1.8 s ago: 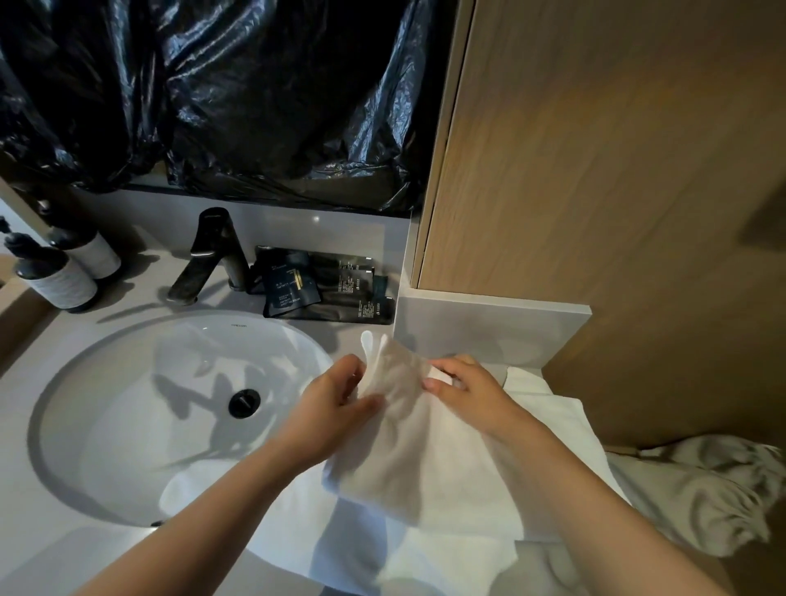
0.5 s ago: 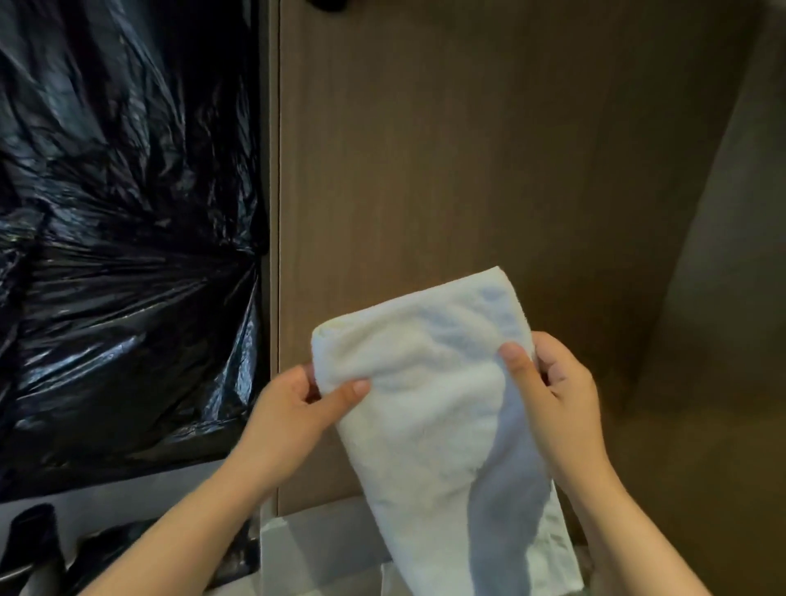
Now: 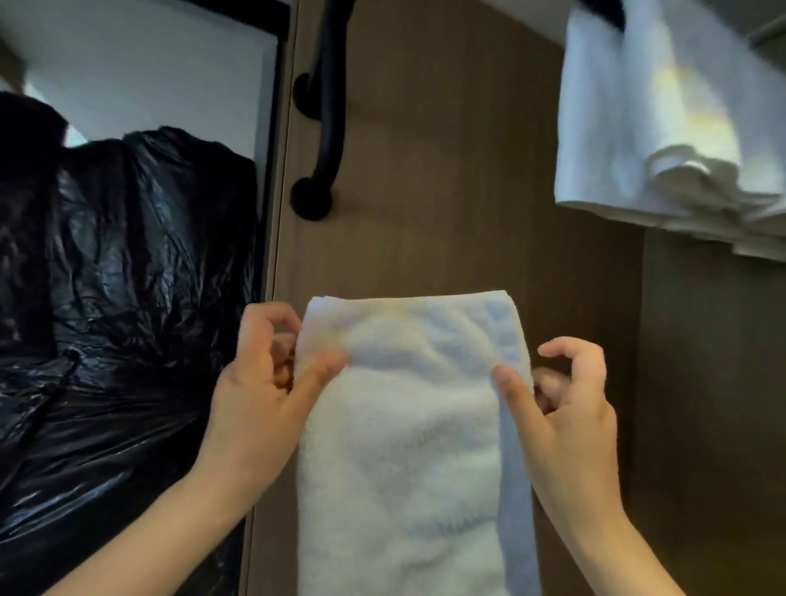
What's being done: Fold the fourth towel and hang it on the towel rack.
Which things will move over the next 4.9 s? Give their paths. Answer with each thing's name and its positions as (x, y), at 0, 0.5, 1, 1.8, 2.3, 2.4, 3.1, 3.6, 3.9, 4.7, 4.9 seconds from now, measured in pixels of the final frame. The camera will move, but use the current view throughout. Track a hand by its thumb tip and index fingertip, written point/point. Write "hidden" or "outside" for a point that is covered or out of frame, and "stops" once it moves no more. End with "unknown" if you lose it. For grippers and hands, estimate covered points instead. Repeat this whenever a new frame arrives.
white terry towel: (415, 449) (429, 295) (508, 183) (489, 183) (507, 179) (515, 176) (501, 167) (468, 59) (467, 85) (514, 24) (501, 42)
left hand: (341, 360)/(307, 334) (393, 252)/(359, 105) (482, 31)/outside outside outside outside outside outside outside outside outside/(395, 2)
right hand: (497, 372)/(532, 357) (531, 210)/(529, 160) (596, 40)/outside outside outside outside (636, 16)/(626, 93) outside outside outside outside/(646, 34)

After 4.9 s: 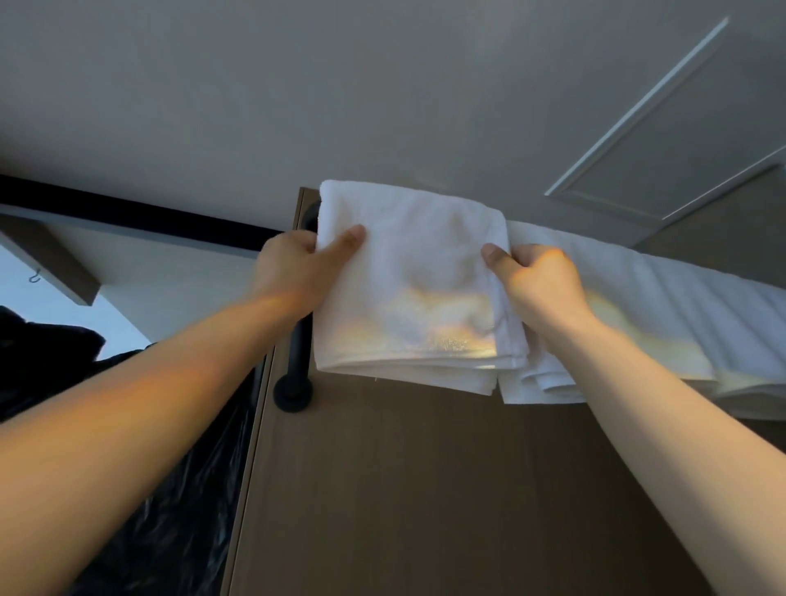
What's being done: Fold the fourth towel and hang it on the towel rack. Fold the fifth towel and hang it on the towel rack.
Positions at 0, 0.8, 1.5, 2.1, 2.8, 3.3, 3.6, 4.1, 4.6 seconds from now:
white terry towel: (418, 285) (413, 281) (420, 280) (407, 284) (404, 279) (416, 284) (411, 283) (423, 343) hidden
left hand: (359, 224)/(337, 264) (373, 302)/(381, 322) (373, 307)/(380, 326) (344, 328)/(354, 351) (338, 330)/(337, 354) (347, 333)/(337, 332) (343, 332)/(335, 350) outside outside
right hand: (489, 243)/(526, 275) (494, 284)/(498, 317) (510, 320)/(500, 347) (470, 343)/(465, 356) (466, 325)/(443, 317) (490, 339)/(488, 352) (486, 344)/(503, 345) outside outside

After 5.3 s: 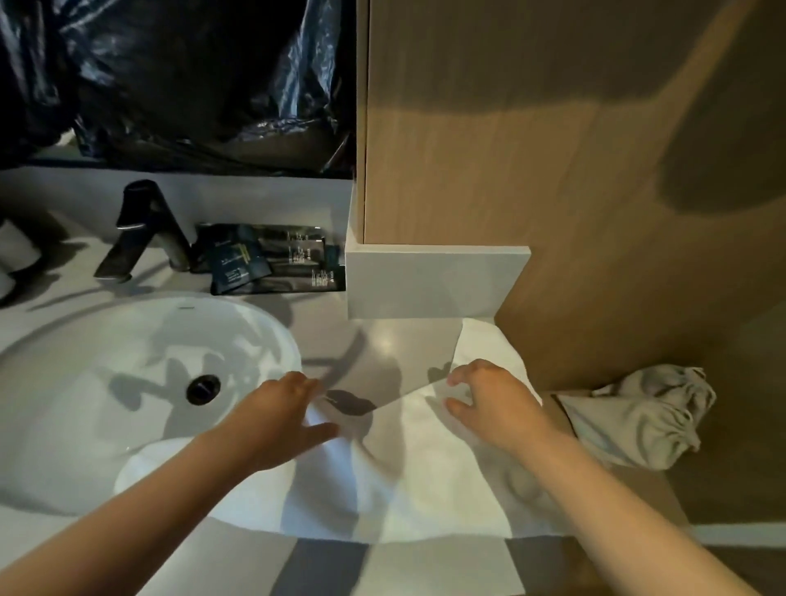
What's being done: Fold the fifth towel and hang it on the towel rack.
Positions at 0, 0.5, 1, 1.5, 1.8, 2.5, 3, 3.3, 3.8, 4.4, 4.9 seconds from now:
white towel with hanging loop: (387, 467) (371, 474) (381, 351) (398, 386) (397, 405) (391, 403) (370, 405) (368, 404) (363, 391) (356, 379) (341, 334)
left hand: (342, 422)/(330, 379) (358, 441)/(344, 411) (339, 296)/(304, 309) (343, 382)/(304, 405) (400, 352)/(383, 347) (407, 336)/(393, 318) (375, 329)/(355, 329) (388, 323)/(381, 282) (338, 254)/(344, 266) (405, 310)/(422, 268) (334, 207)/(323, 222)
right hand: (440, 397)/(444, 375) (427, 422)/(434, 399) (470, 298)/(479, 314) (406, 468)/(421, 454) (462, 416)/(466, 426) (461, 396)/(463, 405) (410, 369)/(410, 366) (408, 362)/(406, 375) (414, 409)/(426, 443) (438, 278)/(423, 299) (492, 358)/(508, 395)

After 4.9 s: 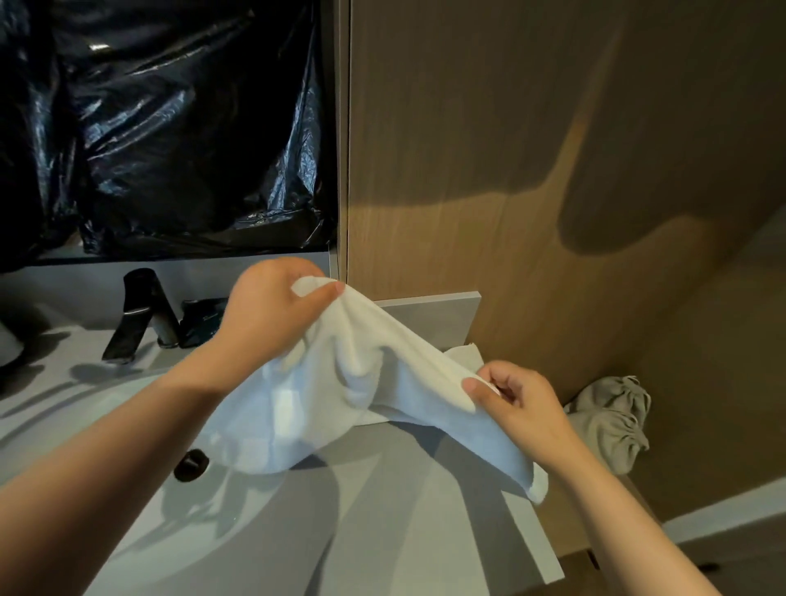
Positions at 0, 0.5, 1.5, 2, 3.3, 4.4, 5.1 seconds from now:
white towel with hanging loop: (350, 375) (407, 423) (386, 381) (409, 398) (459, 308) (388, 419) (409, 369)
left hand: (336, 279)/(327, 290) (423, 339)/(425, 293) (346, 255)/(343, 275) (424, 350)/(420, 297) (500, 63)/(495, 95) (333, 345)/(346, 342) (375, 203)/(389, 206)
right hand: (466, 379)/(482, 405) (459, 311)/(454, 327) (493, 367)/(496, 388) (486, 339)/(475, 353) (652, 143)/(604, 181) (445, 347)/(432, 357) (462, 215)/(453, 208)

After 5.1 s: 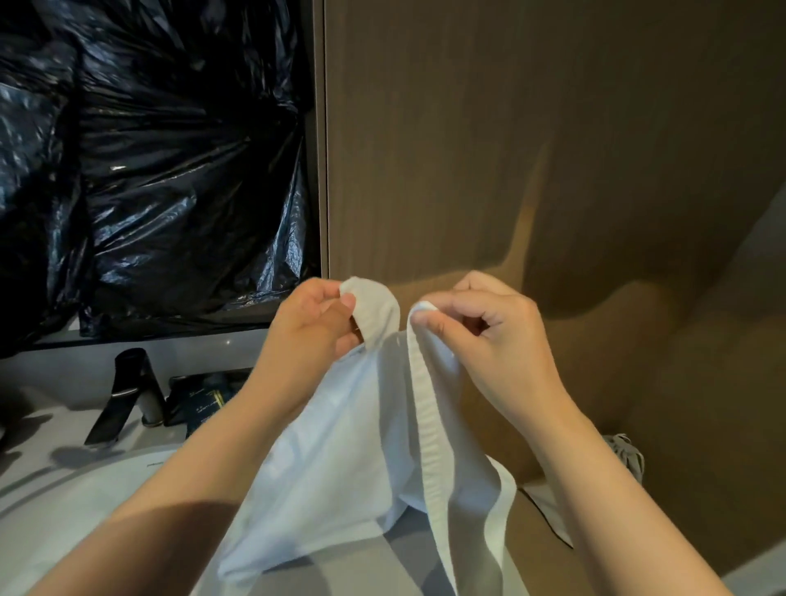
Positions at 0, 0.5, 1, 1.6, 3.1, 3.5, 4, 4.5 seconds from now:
white towel with hanging loop: (375, 449) (391, 472) (380, 521) (385, 523) (342, 495) (357, 470) (385, 422) (402, 398)
left hand: (347, 295)/(359, 296) (374, 322)/(386, 334) (368, 396)/(383, 408) (379, 386)/(397, 399) (279, 322)/(291, 329) (266, 303)/(276, 305) (242, 239)/(254, 234) (243, 239)/(256, 239)
right hand: (416, 309)/(408, 304) (414, 325)/(402, 328) (402, 395)/(397, 401) (405, 386)/(402, 393) (456, 476)/(473, 491) (492, 420)/(528, 448) (517, 329)/(557, 363) (526, 284)/(579, 314)

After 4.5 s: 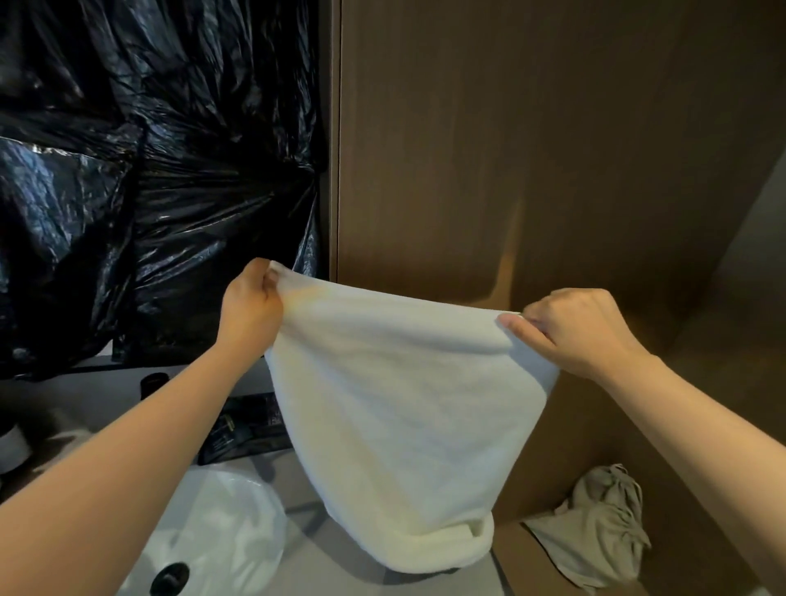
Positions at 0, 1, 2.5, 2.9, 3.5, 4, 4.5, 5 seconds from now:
white towel with hanging loop: (399, 412) (387, 472) (385, 524) (389, 516) stops
left hand: (268, 275)/(278, 275) (283, 338)/(293, 341) (354, 458)/(354, 447) (352, 495)/(353, 493) (390, 562)/(389, 535) (381, 538)/(385, 544) (391, 538)/(390, 542) (367, 483)/(355, 488)
right hand: (501, 312)/(548, 338) (483, 385)/(501, 378) (381, 442)/(382, 447) (410, 482)/(400, 479) (448, 547)/(436, 543) (420, 581)/(410, 575) (414, 531)/(412, 529) (428, 416)/(423, 423)

